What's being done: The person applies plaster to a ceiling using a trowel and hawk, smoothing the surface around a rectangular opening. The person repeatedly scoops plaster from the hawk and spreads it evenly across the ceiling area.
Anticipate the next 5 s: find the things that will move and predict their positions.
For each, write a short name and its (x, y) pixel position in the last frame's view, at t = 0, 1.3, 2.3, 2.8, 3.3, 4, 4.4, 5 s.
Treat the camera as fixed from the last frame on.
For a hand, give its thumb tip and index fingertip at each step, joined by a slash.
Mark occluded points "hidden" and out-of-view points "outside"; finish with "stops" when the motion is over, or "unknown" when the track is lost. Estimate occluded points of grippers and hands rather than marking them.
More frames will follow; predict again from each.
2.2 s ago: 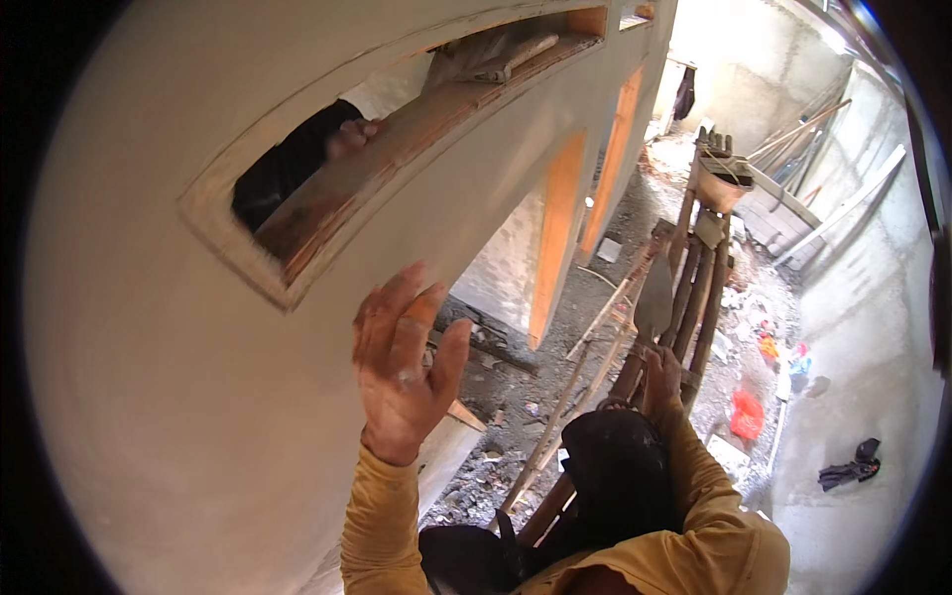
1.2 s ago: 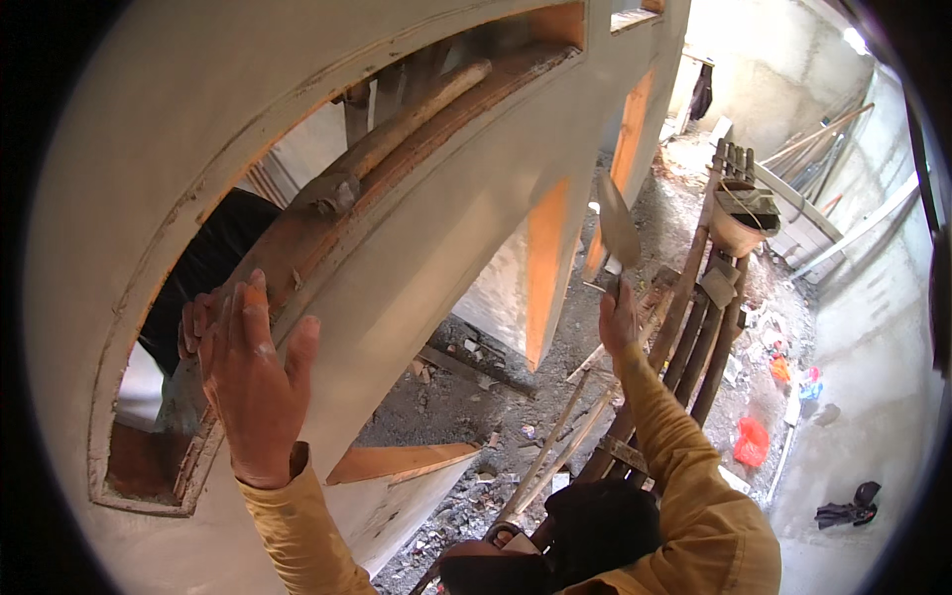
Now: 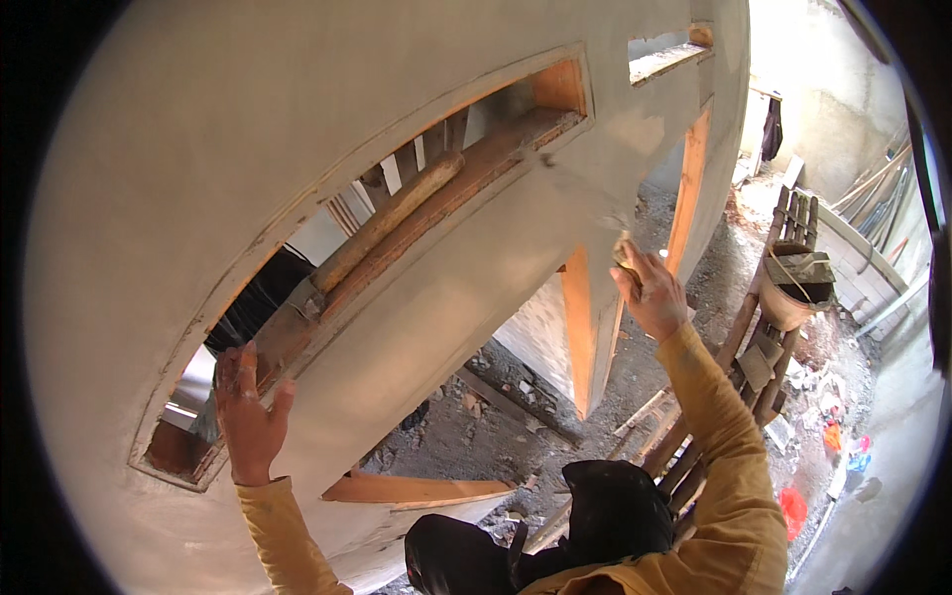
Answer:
pointed metal trowel: (595, 208) (691, 306) (488, 158) (406, 230) (449, 178) (335, 278) (371, 235) (301, 325)
left hand: (285, 384)/(246, 346) (293, 379)/(246, 343) (296, 374)/(246, 339) (270, 364)/(246, 336) (297, 412)/(271, 378) (363, 461)/(343, 440) (457, 485)/(443, 461) (464, 492)/(454, 469)
right hand: (618, 272)/(629, 240) (699, 359)/(691, 363) (526, 229)/(536, 233) (461, 300)/(479, 291) (486, 256)/(498, 249) (398, 348)/(411, 329) (419, 323)/(436, 317) (368, 396)/(381, 382)

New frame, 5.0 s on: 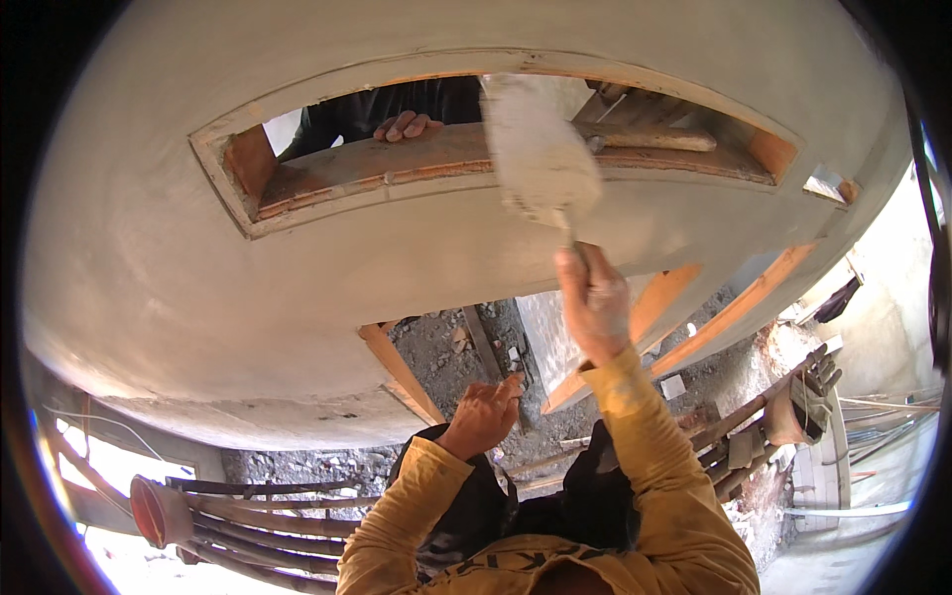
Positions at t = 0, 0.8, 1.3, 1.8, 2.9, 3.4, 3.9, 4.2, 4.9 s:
pointed metal trowel: (543, 156) (606, 144) (541, 129) (500, 125) (423, 132) (493, 114) (398, 130) (329, 157) (664, 136)
left hand: (511, 403)/(519, 376) (512, 406)/(519, 376) (513, 402)/(518, 374) (514, 401)/(519, 371) (511, 400)/(513, 368) (512, 175)/(444, 108) (422, 173)/(343, 122) (370, 180)/(280, 144) (651, 135)/(608, 112)
right hand: (564, 255)/(569, 253) (628, 235)/(629, 238) (565, 229)/(572, 227) (531, 229)/(542, 225) (465, 238)/(480, 226) (500, 249)/(493, 244) (419, 261)/(420, 254) (379, 273)/(379, 246) (698, 237)/(715, 208)

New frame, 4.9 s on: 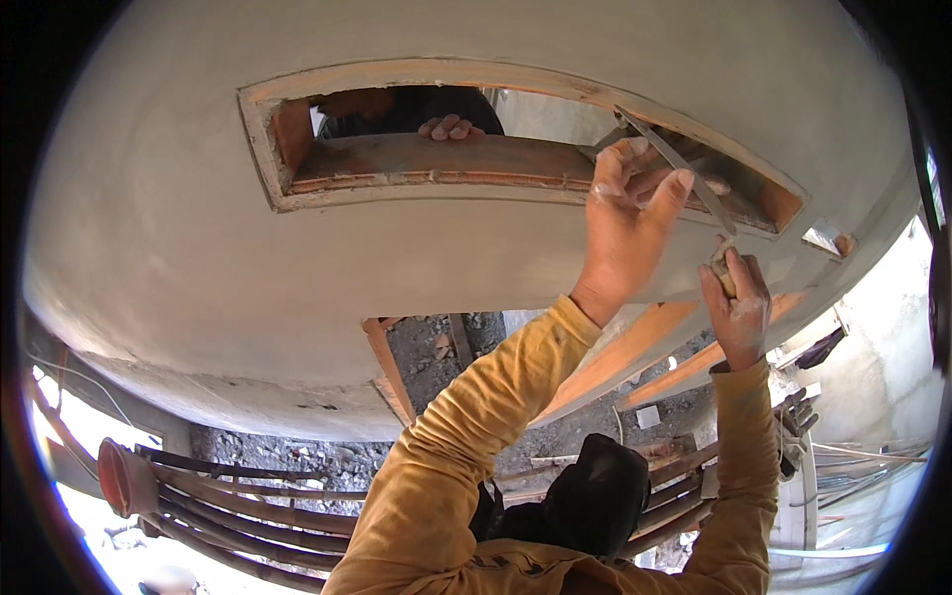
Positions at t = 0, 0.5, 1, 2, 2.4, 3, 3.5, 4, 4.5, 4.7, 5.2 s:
pointed metal trowel: (687, 176) (673, 163) (611, 138) (384, 102) (499, 136) (443, 103) (504, 100) (615, 135) (675, 148) (713, 237) hidden
left hand: (685, 177)/(647, 148) (648, 154)/(613, 130) (546, 121)/(519, 107) (279, 121)/(285, 115) (392, 146)/(385, 127) (330, 123)/(337, 111) (416, 111)/(411, 106) (552, 136)/(531, 128) (639, 149)/(613, 138) (680, 260)/(665, 234) (587, 394)/(579, 377)
right hand: (705, 272)/(724, 247) (700, 253)/(718, 225) (655, 237)/(674, 205) (465, 207)/(473, 161) (563, 249)/(579, 213) (530, 202)/(540, 151) (595, 195)/(606, 146) (687, 235)/(702, 190) (733, 242)/(746, 202) (747, 326)/(757, 297) (639, 494)/(648, 483)

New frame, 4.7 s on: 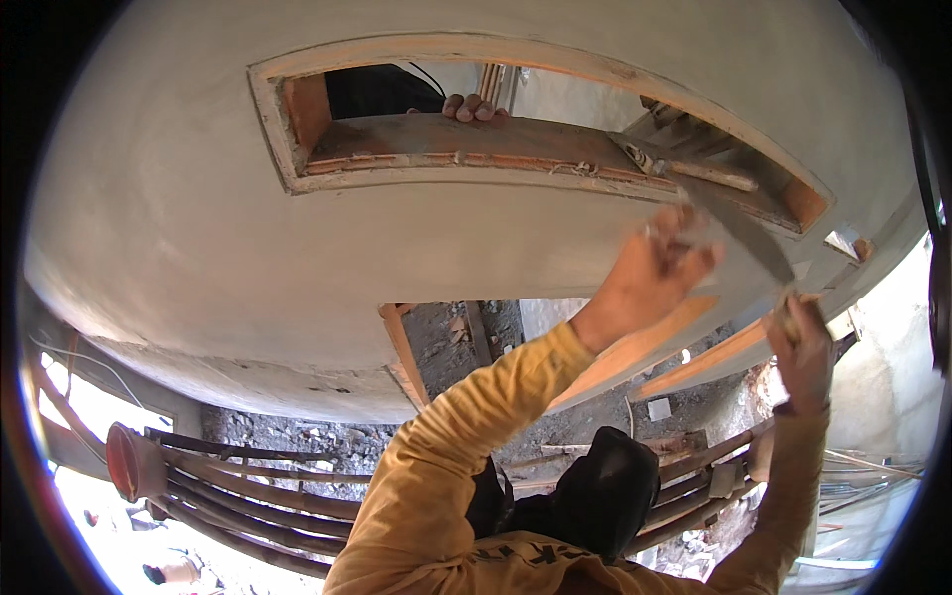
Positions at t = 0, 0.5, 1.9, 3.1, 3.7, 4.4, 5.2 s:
pointed metal trowel: (744, 235) hidden (337, 185) (378, 246) (351, 258) (332, 198) (407, 386)
left hand: (713, 258)/(698, 229) (608, 389)/(601, 371) (336, 236)/(300, 141) (376, 294)/(351, 223) (317, 282)/(346, 250) (281, 219)/(325, 196) (385, 370)/(378, 327)
right hand: (773, 329)/(784, 301) (649, 490)/(660, 480) (392, 335)/(411, 276) (409, 389)/(424, 345) (385, 391)/(400, 333) (353, 349)/(375, 285) (457, 461)/(457, 416)

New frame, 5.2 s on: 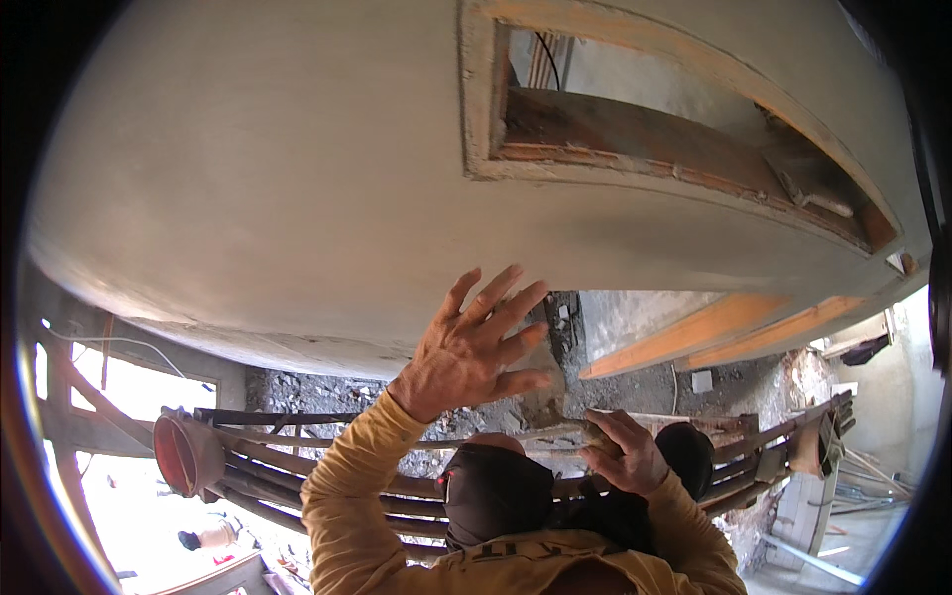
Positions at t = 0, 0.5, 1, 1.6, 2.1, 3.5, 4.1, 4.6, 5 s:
pointed metal trowel: (538, 379) (650, 386) (768, 263) (814, 314) (833, 283) (802, 256) (793, 243) (775, 230) (753, 219)
left hand: (542, 374)/(533, 327) (481, 392)/(477, 382) (511, 403)/(505, 396) (656, 363)/(665, 345) (819, 274)/(807, 265) (780, 261)/(771, 250) (777, 240)/(772, 240) (753, 231)/(749, 234) (725, 221)/(723, 226)
right hand: (588, 453)/(592, 410) (691, 461)/(702, 433) (753, 371)/(765, 349) (788, 397)/(800, 383) (844, 329)/(854, 311) (833, 293)/(839, 271) (821, 282)/(826, 260) (812, 268)/(816, 243) (801, 259)/(803, 231)

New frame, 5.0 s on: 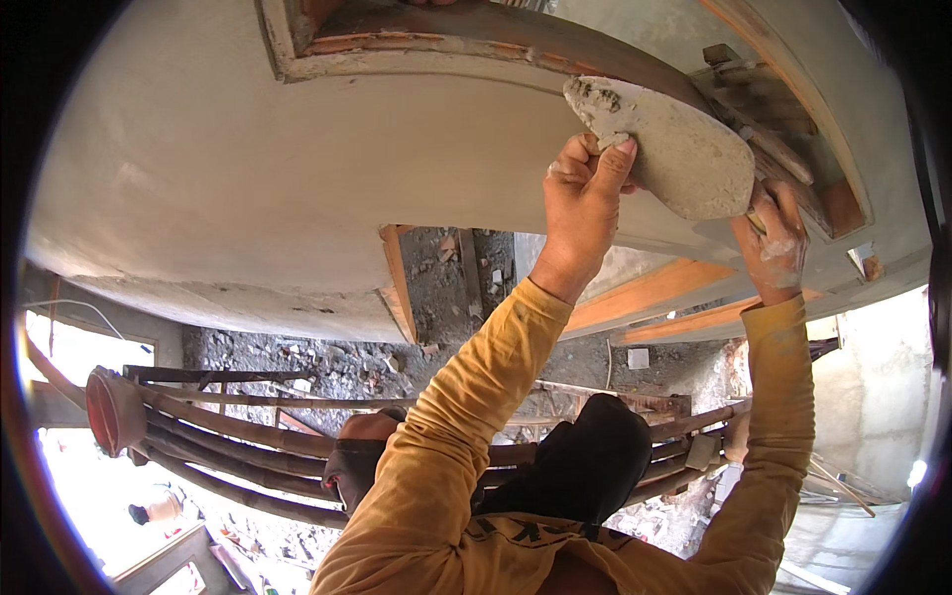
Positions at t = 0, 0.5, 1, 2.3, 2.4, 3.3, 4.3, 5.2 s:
pointed metal trowel: (672, 152) (624, 123) (569, 102) (532, 88) (531, 89) (616, 339) (564, 139) (515, 82)
left hand: (626, 141)/(626, 151) (556, 116)/(562, 125) (487, 104)/(493, 112) (424, 93)/(433, 94) (426, 95)/(435, 96) (561, 294)/(566, 294) (538, 333)/(536, 335) (547, 343)/(543, 344)
right hand: (740, 213)/(743, 178) (716, 187)/(714, 149) (686, 163)/(676, 118) (665, 144)/(650, 89) (671, 147)/(654, 93) (665, 381)/(675, 354) (625, 229)/(642, 221) (584, 195)/(606, 183)

